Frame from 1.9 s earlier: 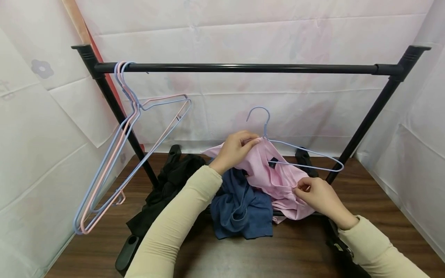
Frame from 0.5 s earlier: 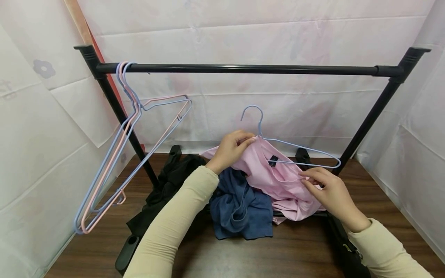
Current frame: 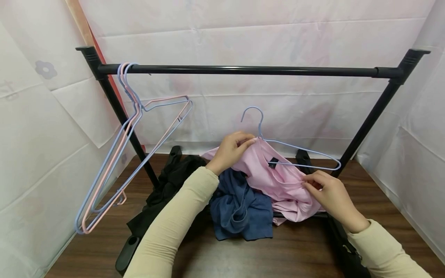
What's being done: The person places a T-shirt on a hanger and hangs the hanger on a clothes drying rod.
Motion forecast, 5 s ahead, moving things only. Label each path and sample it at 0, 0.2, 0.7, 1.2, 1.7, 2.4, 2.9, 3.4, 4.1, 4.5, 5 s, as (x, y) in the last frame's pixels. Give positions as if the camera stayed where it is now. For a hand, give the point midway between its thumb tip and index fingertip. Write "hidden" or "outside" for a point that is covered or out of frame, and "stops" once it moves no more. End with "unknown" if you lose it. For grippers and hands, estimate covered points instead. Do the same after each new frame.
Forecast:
right hand: (298, 183) (301, 183) (313, 183) (314, 188) (317, 185) (333, 179) (334, 169) (336, 165) (319, 161) (318, 159) (329, 170)

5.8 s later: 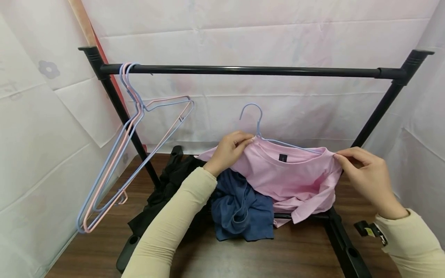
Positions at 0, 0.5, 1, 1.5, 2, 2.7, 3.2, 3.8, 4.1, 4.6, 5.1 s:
blue wire hanger: (259, 144) (260, 143) (260, 144) (259, 141) (262, 139) (269, 138) (275, 138) stops
left hand: (248, 140) (250, 138) (250, 140) (249, 136) (250, 134) (246, 132) (238, 131) (233, 133) (234, 133) (231, 134) (225, 136)
right hand: (331, 157) (316, 155) (314, 153) (313, 153) (305, 149) (315, 149) (324, 148) (319, 146) (320, 145) (323, 150) (328, 151)

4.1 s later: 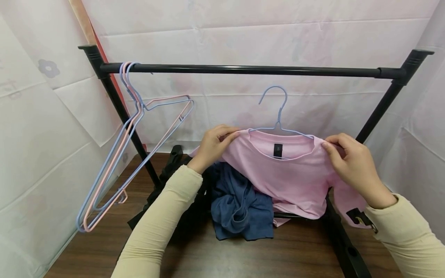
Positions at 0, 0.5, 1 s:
left hand: (234, 132) (231, 134) (225, 136)
right hand: (320, 144) (322, 150) (328, 150)

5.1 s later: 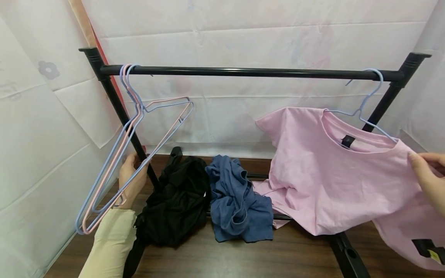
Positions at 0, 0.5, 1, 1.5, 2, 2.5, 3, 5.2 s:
right hand: (411, 155) (405, 142) (349, 140) (284, 154) (241, 159) (209, 157) (181, 149) (115, 157)

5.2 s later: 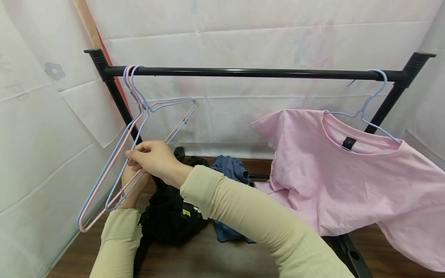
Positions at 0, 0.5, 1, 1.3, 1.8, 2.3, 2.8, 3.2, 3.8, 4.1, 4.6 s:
blue wire hanger: (149, 127) (151, 125) (159, 119) (163, 116) (176, 116) (195, 116) (212, 118) (222, 121) (242, 124) (250, 121) (253, 118)
right hand: (118, 157) (122, 154) (132, 146) (139, 141) (160, 140) (186, 140) (217, 143) (238, 146) (262, 149) (272, 147) (278, 142)

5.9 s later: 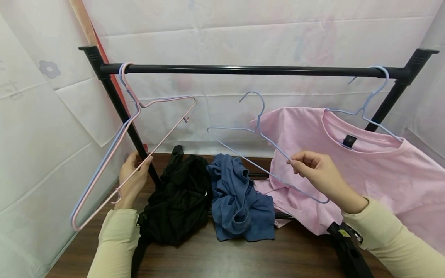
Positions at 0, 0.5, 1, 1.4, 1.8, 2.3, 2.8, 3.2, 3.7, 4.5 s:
blue wire hanger: (257, 144) (266, 148) (273, 151) (277, 149) (280, 148) (286, 150) (289, 155) (289, 160) (291, 165) (292, 168)
left hand: (142, 155) (141, 155) (140, 155) (133, 157) (151, 163) (186, 164) (212, 163) (224, 163) (239, 166) (240, 174)
right hand: (285, 165) (292, 169) (301, 171) (304, 172) (307, 171) (313, 174) (318, 178) (319, 185) (321, 190) (322, 193)

